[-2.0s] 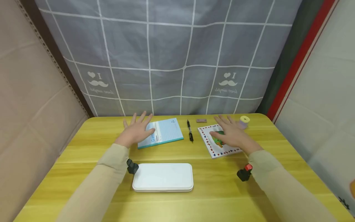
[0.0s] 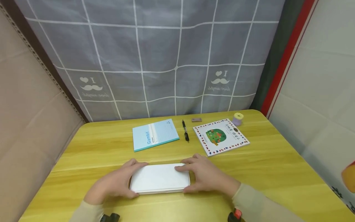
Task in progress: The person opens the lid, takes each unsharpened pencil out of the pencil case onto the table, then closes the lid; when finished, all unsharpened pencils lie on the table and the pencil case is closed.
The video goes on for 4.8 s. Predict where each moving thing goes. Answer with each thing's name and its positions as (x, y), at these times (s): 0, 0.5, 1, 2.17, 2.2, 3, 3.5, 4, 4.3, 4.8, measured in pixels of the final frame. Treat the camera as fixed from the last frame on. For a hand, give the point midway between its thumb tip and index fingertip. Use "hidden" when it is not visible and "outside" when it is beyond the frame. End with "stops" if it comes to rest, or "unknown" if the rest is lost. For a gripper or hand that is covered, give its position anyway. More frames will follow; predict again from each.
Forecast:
white pencil case: (160, 178) (159, 178) (159, 179) (157, 178) (157, 179) (158, 178) (158, 176) (159, 171) stops
left hand: (142, 180) (139, 181) (139, 182) (138, 182) (138, 181) (136, 178) (135, 178) (130, 170) (132, 172) (132, 174)
right hand: (178, 182) (176, 184) (176, 184) (176, 177) (176, 177) (175, 167) (180, 161) (181, 152) (183, 155) (183, 157)

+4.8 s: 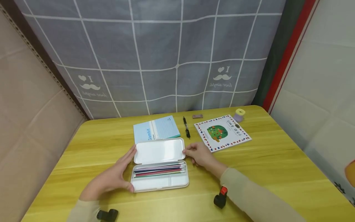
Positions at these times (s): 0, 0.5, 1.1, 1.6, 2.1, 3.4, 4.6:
dark blue striped pencil: hidden hidden (157, 168) (158, 169) (164, 164) (203, 154) (212, 157)
right hand: (184, 153) (177, 165) (174, 169) (173, 167) (181, 161) (220, 153) (228, 156)

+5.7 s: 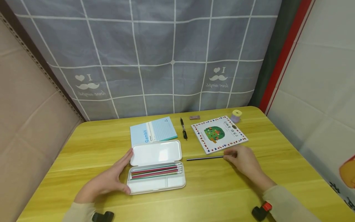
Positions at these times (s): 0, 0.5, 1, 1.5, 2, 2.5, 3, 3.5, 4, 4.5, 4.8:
red striped pencil: hidden hidden hidden (154, 172) (155, 172) (154, 175) (155, 171) (171, 161) (190, 155) (207, 152) (211, 157)
right hand: (225, 157) (204, 148) (177, 157) (167, 169) (166, 171) (166, 173) (166, 169) (181, 160) (200, 155) (218, 153) (221, 157)

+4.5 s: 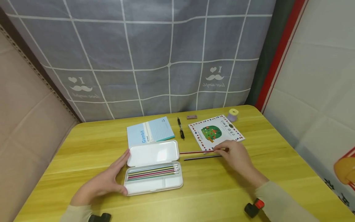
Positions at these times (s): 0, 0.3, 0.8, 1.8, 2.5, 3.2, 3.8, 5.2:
red striped pencil: (204, 152) (207, 156) stops
red striped pencil: (152, 175) (152, 175) (152, 175) (152, 175) (152, 175) (152, 175) (152, 174) (156, 166)
right hand: (215, 152) (218, 156) (217, 161) (218, 162) (213, 156) (179, 157) (165, 171) (175, 164)

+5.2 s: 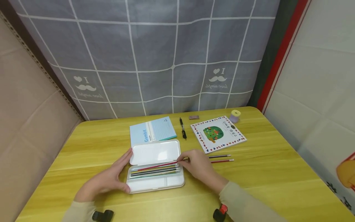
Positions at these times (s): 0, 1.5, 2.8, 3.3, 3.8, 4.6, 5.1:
red striped pencil: (159, 166) (203, 159) (211, 165) (211, 165) (214, 168) stops
right hand: (177, 164) (218, 160) (224, 167) (224, 168) (223, 164) (179, 158) (164, 170)

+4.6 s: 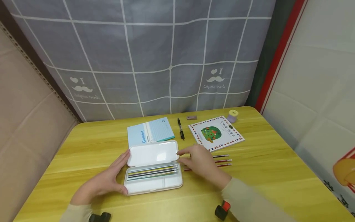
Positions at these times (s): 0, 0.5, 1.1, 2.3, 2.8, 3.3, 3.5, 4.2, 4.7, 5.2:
yellow striped pencil: (153, 171) (153, 171) (153, 173) (152, 174) (157, 167) (169, 163) (173, 164) (190, 165) (198, 168) (204, 168)
right hand: (177, 159) (162, 172) (162, 172) (161, 173) (167, 167) (180, 164) (183, 164) (204, 167) (210, 169) (215, 170)

